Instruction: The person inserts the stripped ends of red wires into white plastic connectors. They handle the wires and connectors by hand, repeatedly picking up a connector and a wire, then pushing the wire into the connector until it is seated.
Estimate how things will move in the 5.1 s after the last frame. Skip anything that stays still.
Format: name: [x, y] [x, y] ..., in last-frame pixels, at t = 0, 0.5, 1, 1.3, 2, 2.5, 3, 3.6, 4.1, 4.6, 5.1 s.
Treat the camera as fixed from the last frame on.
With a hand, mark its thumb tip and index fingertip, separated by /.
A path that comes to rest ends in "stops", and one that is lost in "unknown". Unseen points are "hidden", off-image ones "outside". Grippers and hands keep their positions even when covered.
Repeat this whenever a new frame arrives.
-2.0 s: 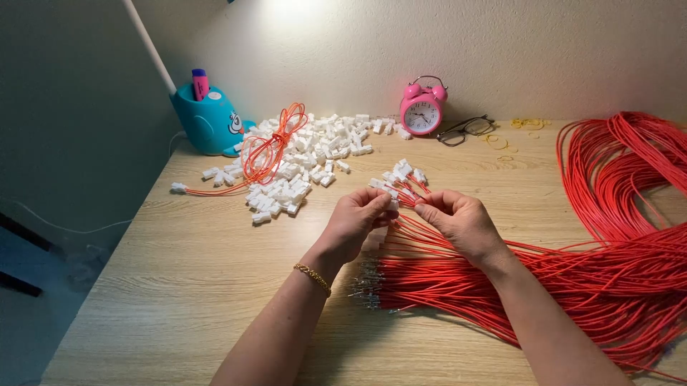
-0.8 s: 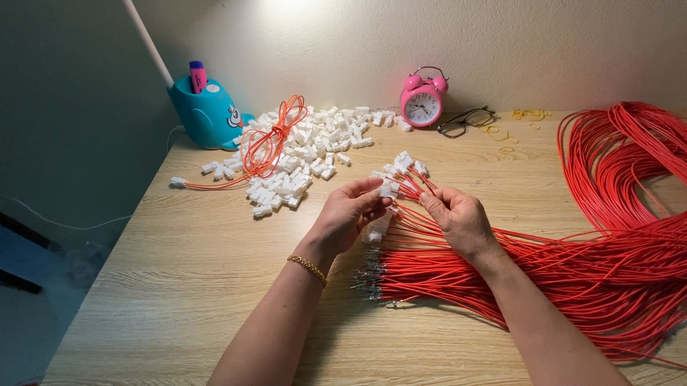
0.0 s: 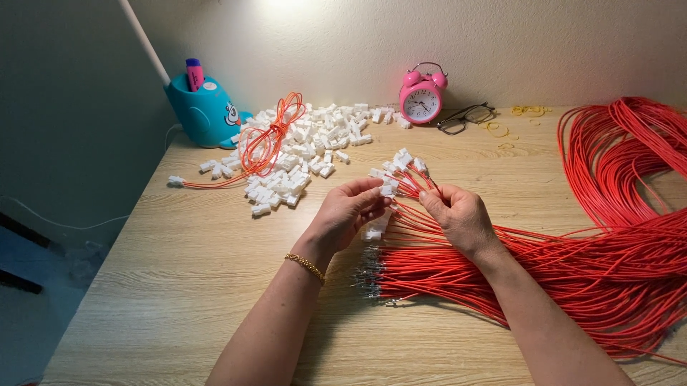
white plastic connector: [388, 189] [394, 195] [394, 193] [397, 195] [403, 197] hidden hidden hidden hidden hidden hidden
white plastic connector: hidden hidden hidden hidden hidden hidden hidden [382, 189] [389, 199] [392, 201] [393, 204]
left hand: [381, 189]/[382, 182] [390, 194]/[391, 185] [390, 192]/[391, 182] [394, 194]/[395, 183] [399, 196]/[399, 184] [332, 174]/[331, 162] [331, 171]/[331, 169] [377, 184]/[380, 176] [384, 190]/[388, 191] [387, 189]/[391, 195] [389, 190]/[392, 197]
right hand: [422, 196]/[424, 210] [420, 200]/[423, 207] [417, 198]/[419, 203] [416, 198]/[420, 204] [418, 197]/[419, 201] [416, 198]/[416, 186] [411, 202]/[412, 198] [417, 205]/[414, 207] [425, 206]/[425, 212] [423, 211]/[423, 215] [423, 215]/[424, 224]

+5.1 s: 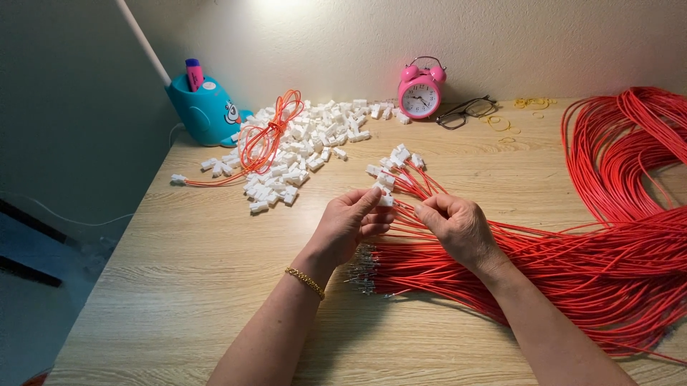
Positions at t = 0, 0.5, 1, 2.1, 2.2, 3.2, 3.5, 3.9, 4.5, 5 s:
bunch of red wires with white connectors: [410, 184] [410, 184] [410, 183] [407, 193] [412, 191] [449, 170] stops
small bunch of red wires with metal tips: hidden hidden hidden hidden hidden [392, 240] [393, 243] [398, 223] [405, 187] [404, 187]
white plastic connector: [385, 200] [393, 206] [399, 211] hidden hidden hidden hidden hidden hidden hidden
left hand: [381, 186]/[386, 194] [391, 193]/[392, 201] [399, 199]/[398, 202] [353, 200]/[351, 199] [369, 219]/[359, 219] [364, 226]/[364, 222] [364, 224]/[363, 221] [353, 210]/[361, 203] [309, 189]/[311, 180] [301, 200]/[296, 196]
right hand: [416, 211]/[417, 220] [413, 215]/[417, 223] [412, 217]/[413, 220] [414, 238]/[402, 241] [415, 233]/[402, 235] [399, 236]/[398, 231] [412, 250]/[411, 238] [415, 243]/[424, 239] [408, 204]/[414, 206] [411, 200]/[414, 204]

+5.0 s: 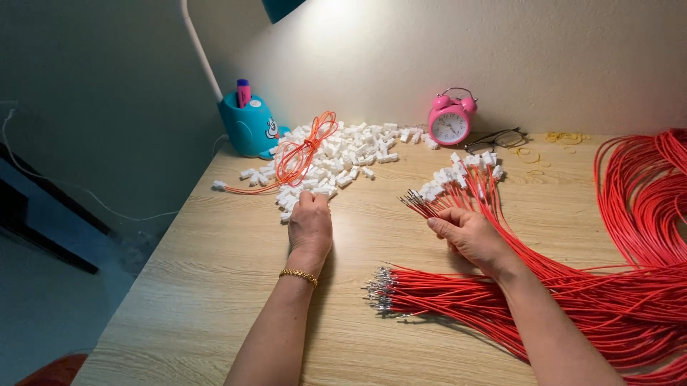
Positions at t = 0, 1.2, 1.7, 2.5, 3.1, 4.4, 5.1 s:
small bunch of red wires with metal tips: [425, 209] [441, 203] [443, 202] [440, 202] [440, 206] [442, 204] [447, 202]
white plastic connector: hidden hidden [391, 204] [393, 205] [399, 207] [404, 206] [408, 206]
left hand: [326, 213]/[322, 208] [401, 208]/[400, 209] [387, 202]/[387, 190] [392, 206]/[389, 193] [401, 210]/[396, 196] [407, 208]/[400, 195] [411, 208]/[403, 196]

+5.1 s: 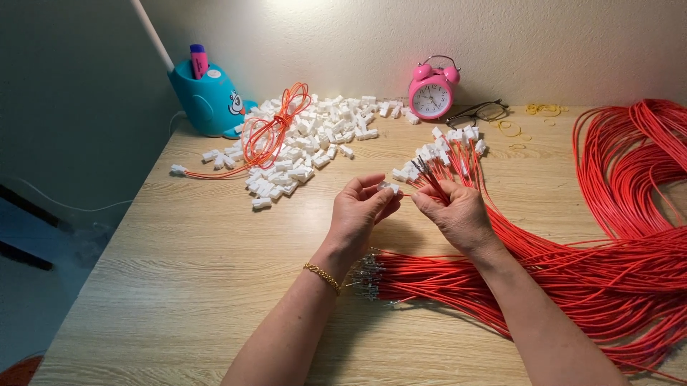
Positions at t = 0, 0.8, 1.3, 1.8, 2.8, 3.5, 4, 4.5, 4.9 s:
left hand: [394, 189]/[385, 176] [389, 189]/[380, 175] [398, 192]/[390, 180] [389, 186]/[382, 179] [381, 183]/[374, 175] [391, 187]/[385, 178] stops
right hand: [413, 198]/[416, 194] [414, 201]/[416, 198] [415, 198]/[417, 195] [411, 201]/[414, 198] [416, 196]/[419, 193] [413, 199]/[416, 196] [414, 199]/[418, 197] [413, 198]/[416, 194] [422, 183]/[423, 186]

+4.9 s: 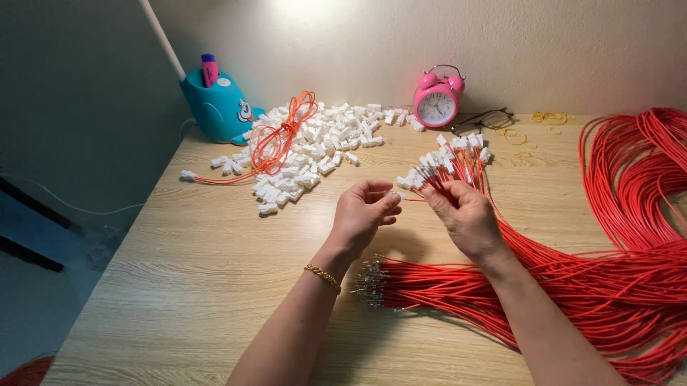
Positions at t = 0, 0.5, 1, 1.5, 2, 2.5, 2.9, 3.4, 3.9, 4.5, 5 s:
small bunch of red wires with metal tips: [434, 184] [409, 200] [418, 193] [428, 196] [422, 192] [420, 197] [428, 195] [428, 196] [427, 199] [424, 203] [462, 173]
white plastic connector: [394, 196] [388, 173] stops
white plastic connector: hidden hidden hidden hidden [375, 192] [372, 199] [376, 193] [384, 196] [386, 199] [395, 205] [396, 187]
left hand: [399, 195]/[391, 187] [384, 167]/[381, 149] [351, 163]/[350, 167] [377, 188]/[380, 176] [381, 196]/[380, 179] [370, 186]/[373, 182] [370, 192]/[372, 181] [376, 197]/[378, 184] [379, 198]/[380, 188] [389, 204]/[392, 194] [345, 170]/[349, 153]
right hand: [426, 191]/[427, 194] [407, 206]/[406, 213] [415, 200]/[414, 208] [414, 206]/[417, 205] [412, 202]/[413, 208] [413, 208]/[415, 212] [416, 207]/[418, 207] [415, 208]/[420, 205] [415, 210]/[419, 207] [411, 212]/[413, 209] [451, 180]/[451, 174]

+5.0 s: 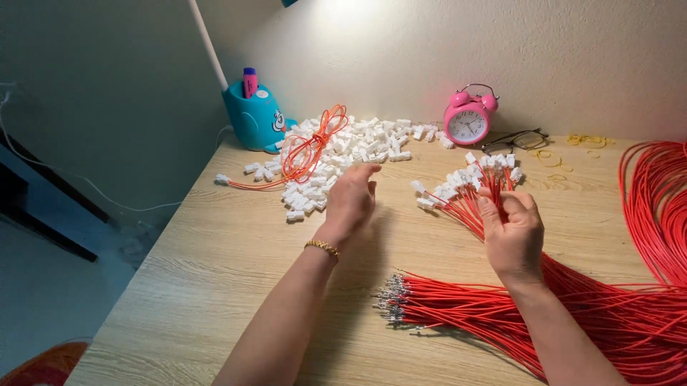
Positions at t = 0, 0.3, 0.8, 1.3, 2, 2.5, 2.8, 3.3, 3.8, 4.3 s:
small bunch of red wires with metal tips: [495, 193] [458, 202] [452, 209] [456, 208] [444, 216] [450, 215] [451, 215] [456, 211] stops
white plastic connector: [425, 203] [424, 204] [421, 210] [422, 212] [419, 224] [419, 224] [418, 216] [413, 207] stops
left hand: [374, 183]/[379, 166] [375, 170]/[374, 170] [377, 176]/[378, 178] [382, 182]/[388, 179] [426, 211]/[422, 207] [425, 212]/[423, 210] [417, 206]/[416, 204] [404, 204]/[407, 195] [403, 203]/[406, 199] [409, 207]/[410, 199]
right hand: [483, 199]/[483, 193] [456, 211]/[454, 209] [447, 218]/[447, 218] [451, 215]/[449, 215] [437, 222]/[438, 221] [443, 222]/[443, 221] [443, 227]/[445, 227] [450, 218]/[448, 223] [443, 225]/[448, 224] [448, 223]/[452, 229]

